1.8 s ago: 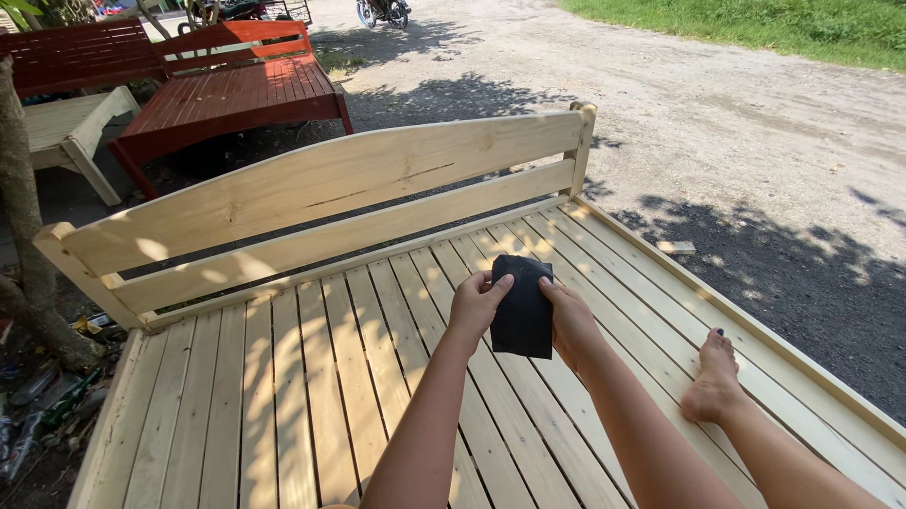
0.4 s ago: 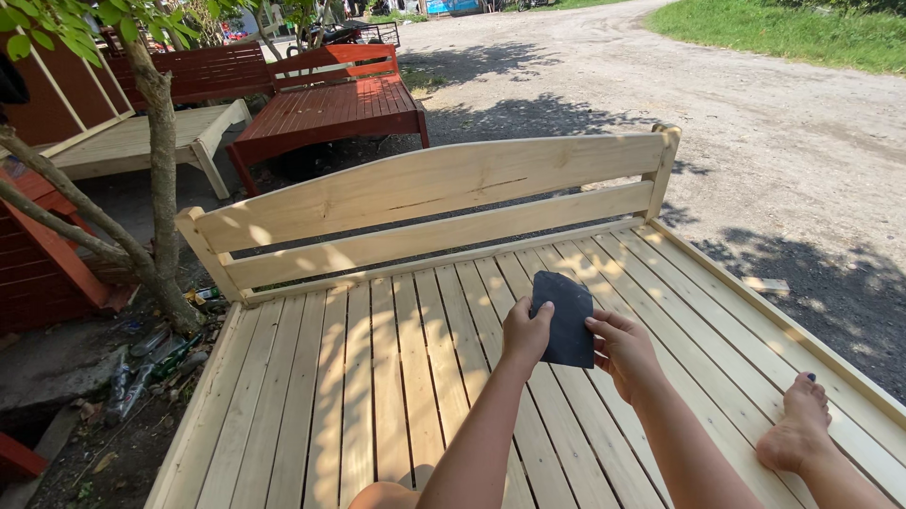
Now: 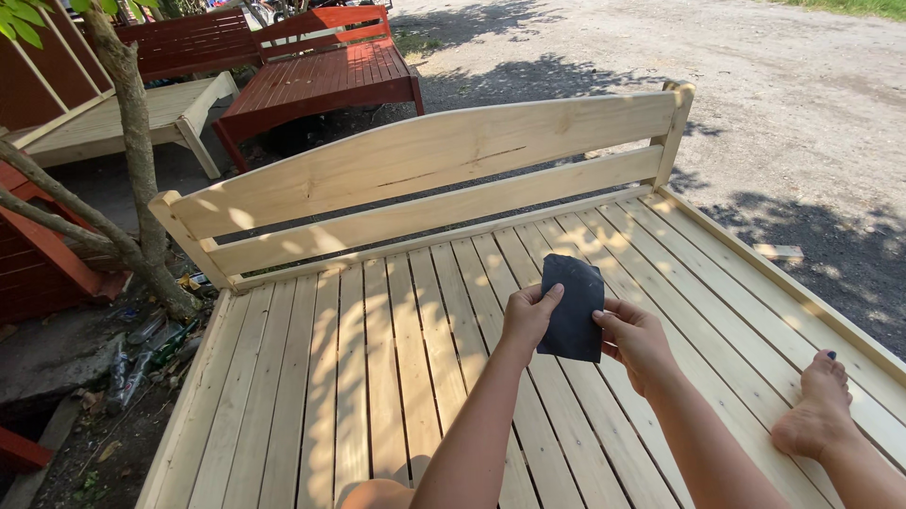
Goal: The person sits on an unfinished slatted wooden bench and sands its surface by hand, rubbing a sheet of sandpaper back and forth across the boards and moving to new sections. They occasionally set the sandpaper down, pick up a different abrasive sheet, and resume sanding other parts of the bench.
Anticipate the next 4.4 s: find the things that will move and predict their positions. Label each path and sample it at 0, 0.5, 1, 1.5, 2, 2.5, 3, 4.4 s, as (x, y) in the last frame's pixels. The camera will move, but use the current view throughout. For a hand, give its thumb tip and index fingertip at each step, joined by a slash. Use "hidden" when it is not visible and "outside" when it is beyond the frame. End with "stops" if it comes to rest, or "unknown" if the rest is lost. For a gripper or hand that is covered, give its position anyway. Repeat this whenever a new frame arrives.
black sandpaper sheet with tan backing: (572, 308) (541, 322) (536, 416) (532, 351) (652, 430) outside outside outside
left hand: (561, 288)/(566, 294) (532, 341)/(530, 319) (556, 437)/(548, 410) (552, 364)/(545, 344) (643, 443)/(645, 442) outside outside outside
right hand: (598, 312)/(590, 306) (637, 385)/(631, 376) (628, 455)/(640, 423) (628, 461)/(638, 429) (688, 470)/(705, 449) outside outside outside

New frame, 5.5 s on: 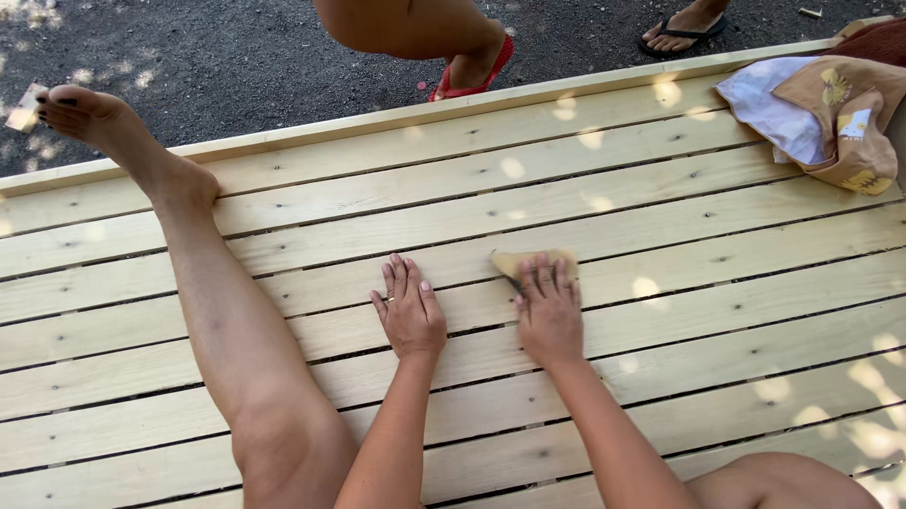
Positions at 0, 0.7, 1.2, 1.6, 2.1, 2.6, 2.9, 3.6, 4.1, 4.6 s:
black sandpaper sheet with tan backing: (538, 271) (457, 328) (582, 310) (650, 312) (446, 296) (516, 299) (526, 323) (626, 277) (588, 269) (618, 238)
left hand: (424, 285)/(408, 259) (418, 284)/(417, 257) (428, 300)/(415, 264) (423, 298)/(415, 264) (403, 298)/(400, 266) (419, 295)/(404, 261) (421, 292)/(404, 259) (420, 292)/(408, 262) (421, 273)/(406, 251) (600, 199)/(585, 185)
right hand: (530, 298)/(535, 263) (462, 359)/(452, 322) (567, 339)/(578, 301) (637, 346)/(626, 308) (459, 333)/(439, 300) (537, 329)/(519, 293) (540, 350)/(514, 314) (601, 299)/(604, 265) (582, 292)/(578, 267) (653, 234)/(631, 241)

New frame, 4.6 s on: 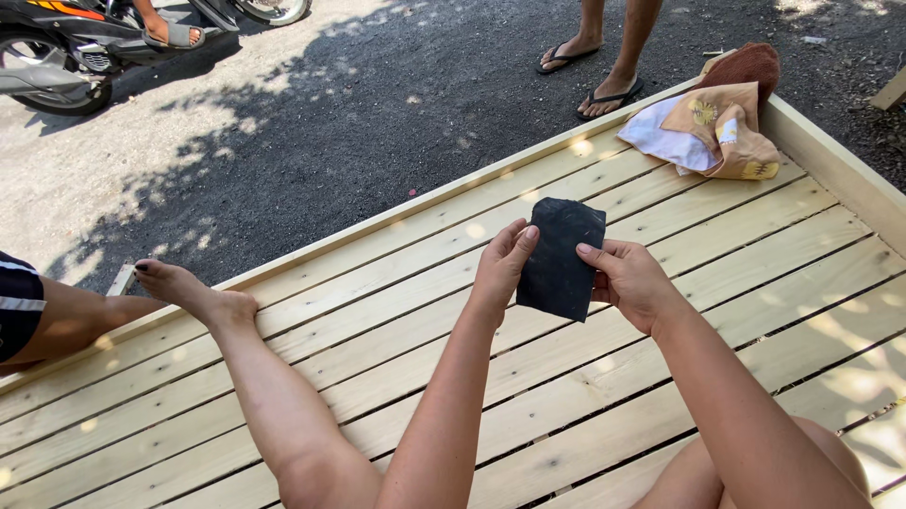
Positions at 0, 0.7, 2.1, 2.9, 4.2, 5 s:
black sandpaper sheet with tan backing: (561, 259) (407, 356) (597, 288) (594, 305) (402, 388) (417, 363)
left hand: (533, 233)/(529, 227) (440, 357)/(430, 331) (609, 310)/(610, 283) (612, 332)/(613, 303) (438, 399)/(431, 370) (452, 373)/(442, 346)
right hand: (583, 247)/(571, 258) (597, 322)/(607, 287) (634, 317)/(657, 282) (629, 315)/(645, 280) (623, 313)/(633, 280) (618, 306)/(628, 278)

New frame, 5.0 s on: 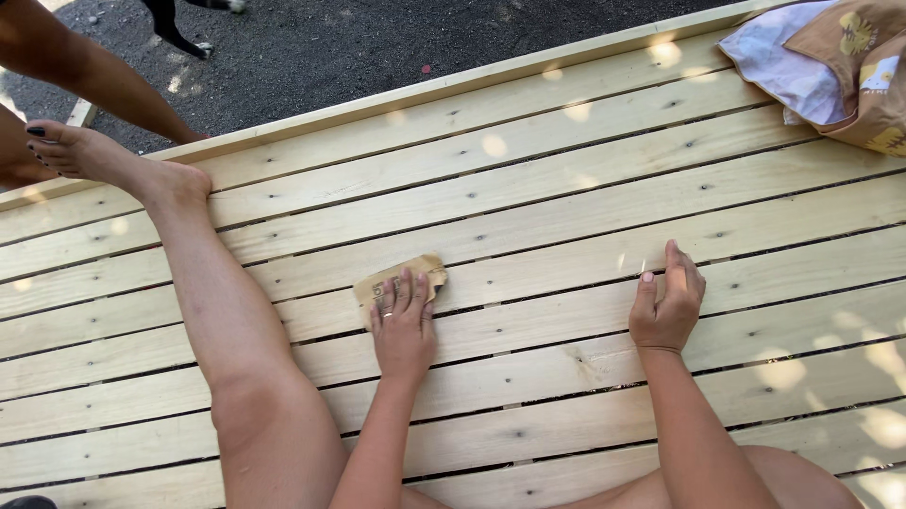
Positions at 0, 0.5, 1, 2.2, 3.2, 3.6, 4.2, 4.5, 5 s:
black sandpaper sheet with tan backing: (401, 287) (577, 249) (327, 260) (525, 237) (462, 106) (465, 41) (546, 153) (457, 180) (604, 209)
left hand: (437, 305)/(431, 273) (597, 275)/(597, 240) (369, 262)/(356, 236) (551, 261)/(550, 227) (455, 124)/(455, 135) (447, 53)/(450, 69) (560, 122)/(552, 116) (476, 187)/(474, 169) (623, 239)/(619, 201)
right hand: (648, 275)/(671, 244) (646, 277)/(671, 246) (640, 274)/(662, 245) (644, 276)/(666, 248) (535, 135)/(580, 42) (505, 46)/outside (572, 145)/(585, 94) (613, 213)/(636, 181) (648, 270)/(666, 241)

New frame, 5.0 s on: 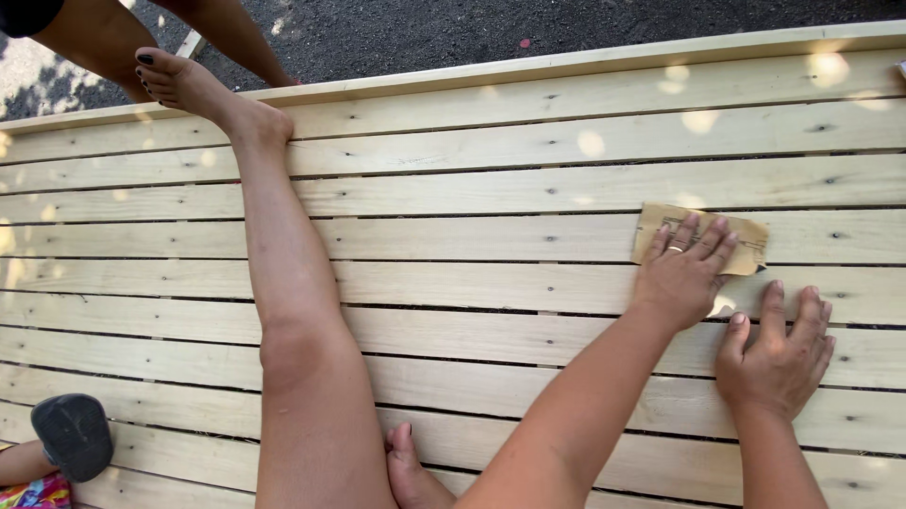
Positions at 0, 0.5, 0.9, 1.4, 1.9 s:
black sandpaper sheet with tan backing: (701, 239) (402, 227) (697, 283) (391, 271) (668, 328)
left hand: (716, 277)/(722, 233) (443, 238)/(434, 207) (712, 320)/(718, 278) (440, 287)/(432, 255) (675, 368)/(697, 333)
right hand: (739, 319)/(770, 291) (746, 318)/(771, 292) (762, 326)/(795, 290) (769, 333)/(809, 299) (788, 336)/(831, 302)

